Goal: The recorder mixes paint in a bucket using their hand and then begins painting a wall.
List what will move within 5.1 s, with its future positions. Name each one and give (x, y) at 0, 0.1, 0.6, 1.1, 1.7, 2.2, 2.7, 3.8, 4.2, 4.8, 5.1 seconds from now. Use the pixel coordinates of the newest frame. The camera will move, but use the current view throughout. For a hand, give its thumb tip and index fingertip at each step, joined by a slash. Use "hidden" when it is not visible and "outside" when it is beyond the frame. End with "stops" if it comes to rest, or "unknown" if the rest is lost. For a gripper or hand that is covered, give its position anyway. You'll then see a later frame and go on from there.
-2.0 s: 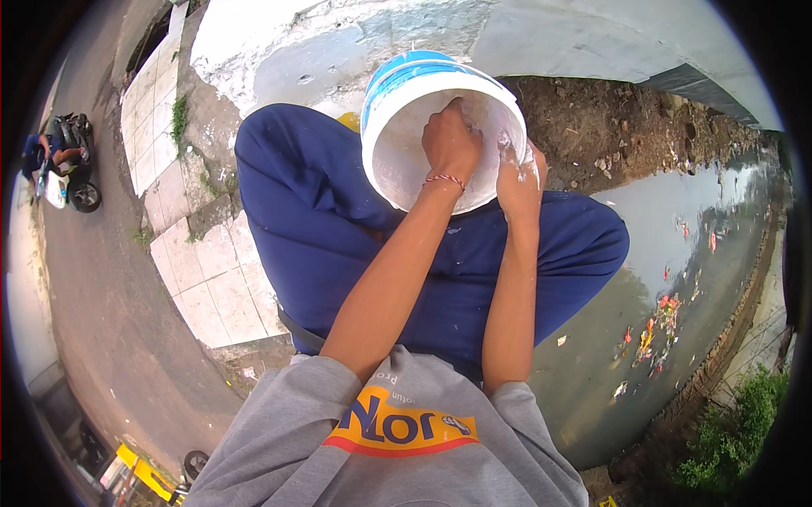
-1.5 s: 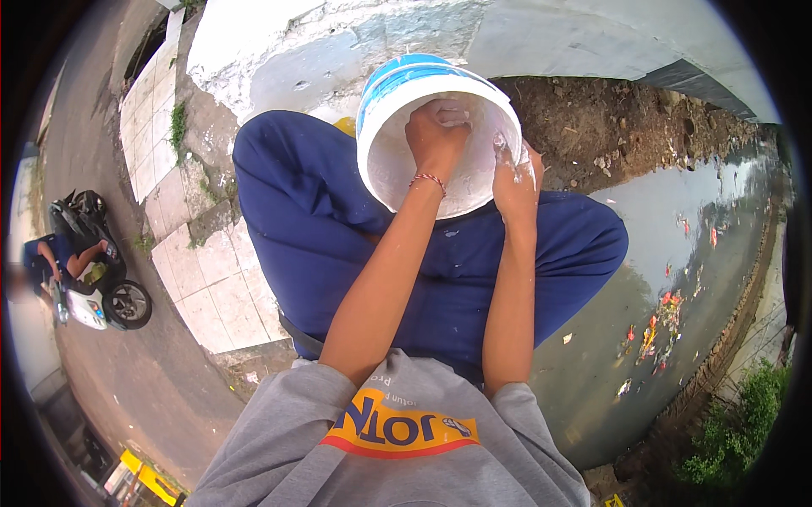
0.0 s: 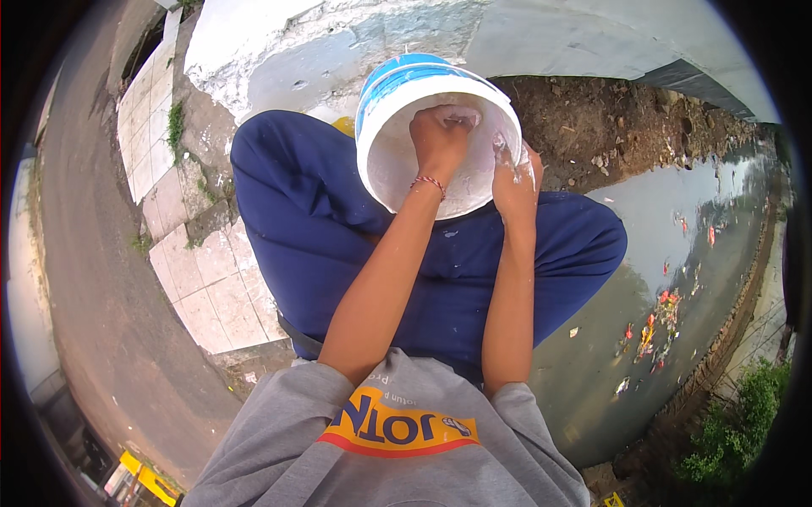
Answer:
left hand: (469, 121)/(467, 115) (466, 121)/(465, 115) (465, 118)/(460, 117) (466, 137)/(466, 119) (464, 132)/(463, 115) (460, 132)/(458, 115) (463, 134)/(461, 116) (450, 144)/(468, 128) (444, 152)/(467, 139) (444, 157)/(467, 136) (445, 159)/(467, 139)

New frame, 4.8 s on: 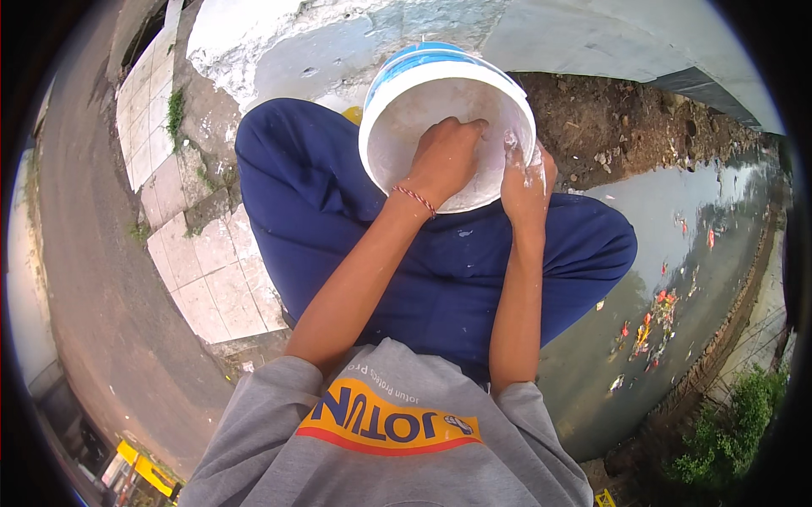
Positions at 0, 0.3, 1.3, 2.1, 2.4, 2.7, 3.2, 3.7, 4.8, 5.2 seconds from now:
small light blue and white bucket: (445, 129) (448, 128) (441, 126) (439, 130) (440, 131) (440, 128) (434, 126) (437, 126) (438, 122) (411, 111)
left hand: (457, 152)/(480, 132) (458, 154)/(480, 134) (444, 177)/(464, 166) (457, 166)/(470, 161) (462, 171)/(470, 160) (459, 161)/(471, 151) (449, 153)/(459, 145) (450, 147)/(453, 146) (447, 144)/(453, 119) (423, 116)/(418, 110)
right hand: (511, 139)/(508, 137) (513, 143)/(510, 136) (503, 143)/(504, 129) (505, 147)/(503, 127) (504, 147)/(504, 127) (503, 146)/(503, 125) (494, 145)/(496, 122) (495, 146)/(497, 123) (503, 148)/(501, 123) (455, 129)/(463, 122)

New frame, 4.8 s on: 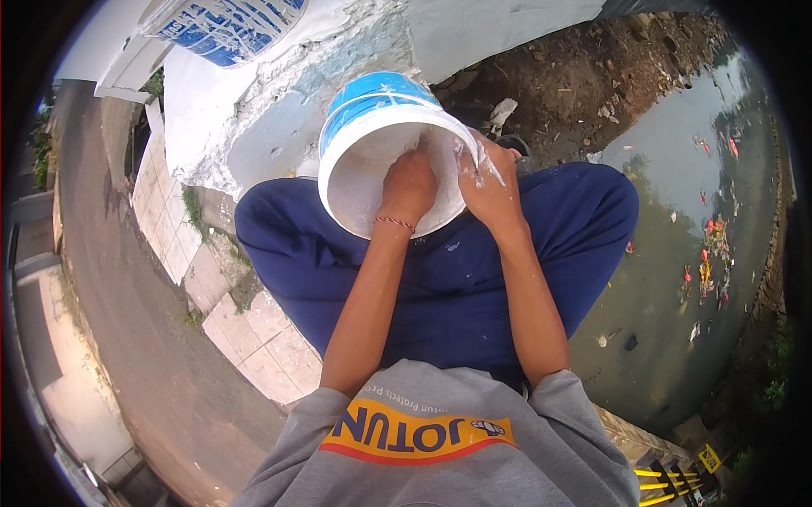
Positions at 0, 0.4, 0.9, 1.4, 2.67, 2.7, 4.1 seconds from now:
small light blue and white bucket: (397, 156) (372, 155) (377, 142) (404, 144) (402, 145) (405, 144) (425, 159)
left hand: (425, 168)/(423, 141) (390, 151)/(384, 148) (390, 128)/(387, 126) (405, 172)/(410, 158) (369, 122)/(370, 92) (369, 121)/(370, 91) (397, 132)/(393, 93)
right hand: (466, 154)/(456, 130) (420, 153)/(426, 143) (420, 136)/(432, 130) (454, 140)/(457, 134) (383, 176)/(372, 164) (383, 175)/(371, 165) (376, 161)/(367, 158)

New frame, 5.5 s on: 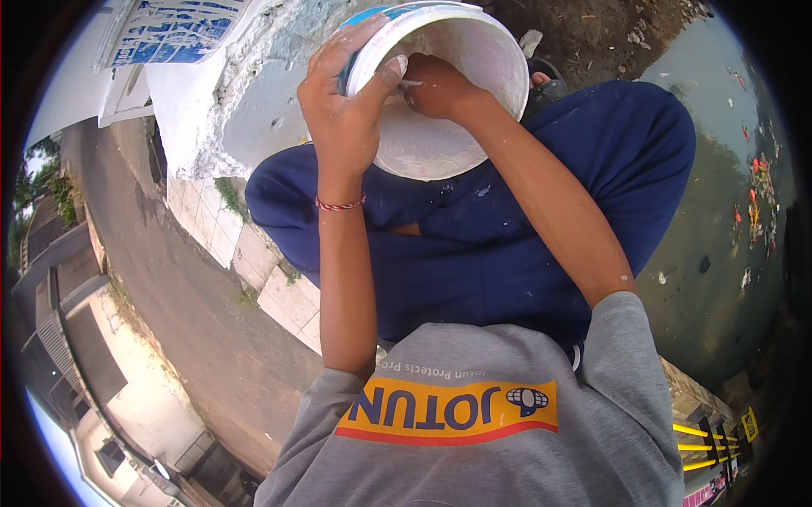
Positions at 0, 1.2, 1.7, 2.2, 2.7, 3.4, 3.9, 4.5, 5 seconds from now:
left hand: (403, 65)/(386, 27) (392, 78)/(367, 39) (387, 76)/(363, 39) (401, 74)/(377, 38) stops
right hand: (408, 92)/(396, 85) (385, 113)/(376, 109) (391, 100)/(387, 97) (383, 112)/(375, 107) (383, 108)/(375, 103) (383, 104)/(378, 103) (384, 109)/(378, 99) (385, 110)/(381, 100) (392, 104)/(386, 94)

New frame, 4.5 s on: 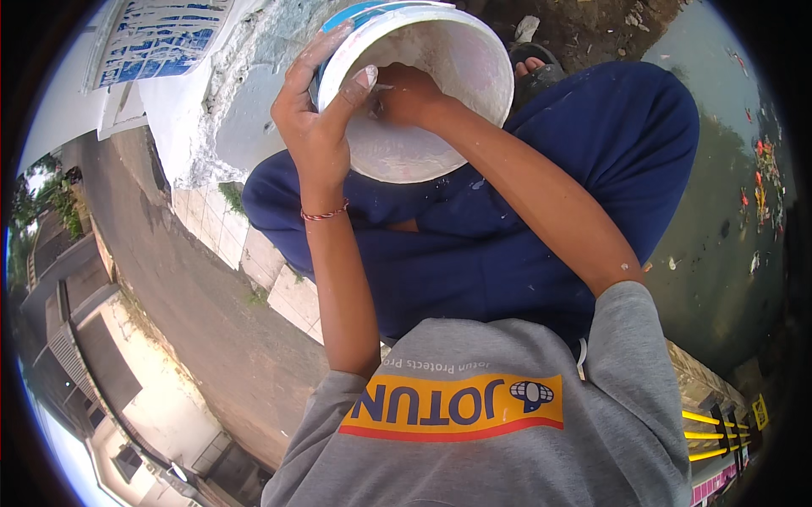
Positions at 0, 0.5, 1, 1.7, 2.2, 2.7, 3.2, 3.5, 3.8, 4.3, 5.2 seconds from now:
small light blue and white bucket: (412, 93) (413, 90) (412, 91) (417, 92) (414, 92) (417, 91) (414, 93) (411, 94) (411, 94) (412, 89) (435, 90)
left hand: (368, 75)/(347, 39) (373, 72)/(348, 36) (373, 71)/(349, 35) (375, 71)/(348, 31) (370, 74)/(347, 38) (374, 75)/(350, 36) (371, 77)/(344, 35) (363, 78)/(340, 42) (358, 78)/(336, 36) (361, 71)/(338, 34) (366, 125)/(347, 65)
right hand: (377, 106)/(371, 97) (383, 100)/(376, 91) (376, 98)/(368, 95) (362, 106)/(353, 99) (368, 96)/(357, 91) (362, 103)/(354, 100) (359, 103)/(351, 99) (356, 104)/(348, 101) (353, 103)/(347, 101) (364, 99)/(352, 94) (397, 96)/(376, 80)

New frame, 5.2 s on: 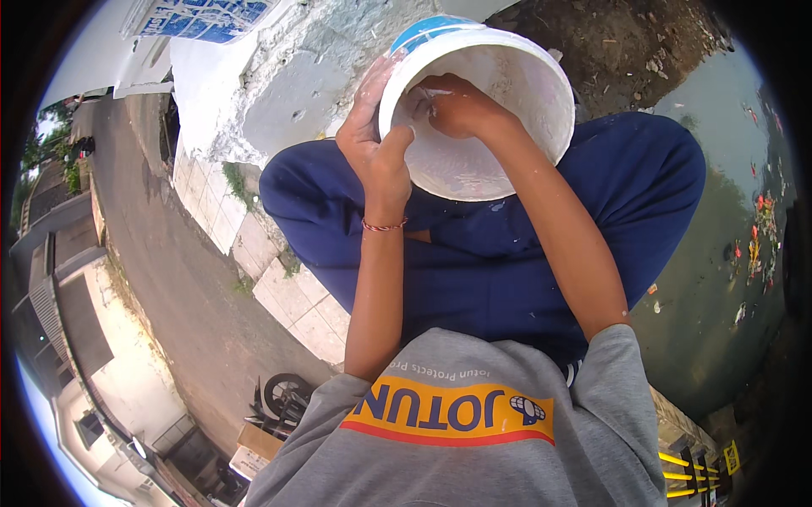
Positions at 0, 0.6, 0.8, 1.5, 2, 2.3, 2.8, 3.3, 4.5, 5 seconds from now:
small light blue and white bucket: (476, 109) (481, 101) (481, 95) (478, 91) (478, 91) (484, 90) (489, 90) (500, 94) (493, 86) (482, 87)
left hand: (404, 129)/(398, 68) (410, 120)/(407, 61) (426, 124)/(428, 64) (452, 117)/(453, 58) (452, 116)/(453, 57) (456, 112)/(457, 52) (453, 112)/(456, 58) (453, 111)/(458, 58) (474, 104)/(475, 53) (497, 102)/(485, 55)
right hand: (429, 107)/(411, 89) (428, 108)/(413, 88) (434, 107)/(419, 89) (446, 113)/(432, 90) (457, 123)/(437, 95) (452, 101)/(442, 77) (440, 109)/(431, 87) (433, 96)/(430, 81) (462, 94)/(462, 70) (473, 83)/(470, 56)

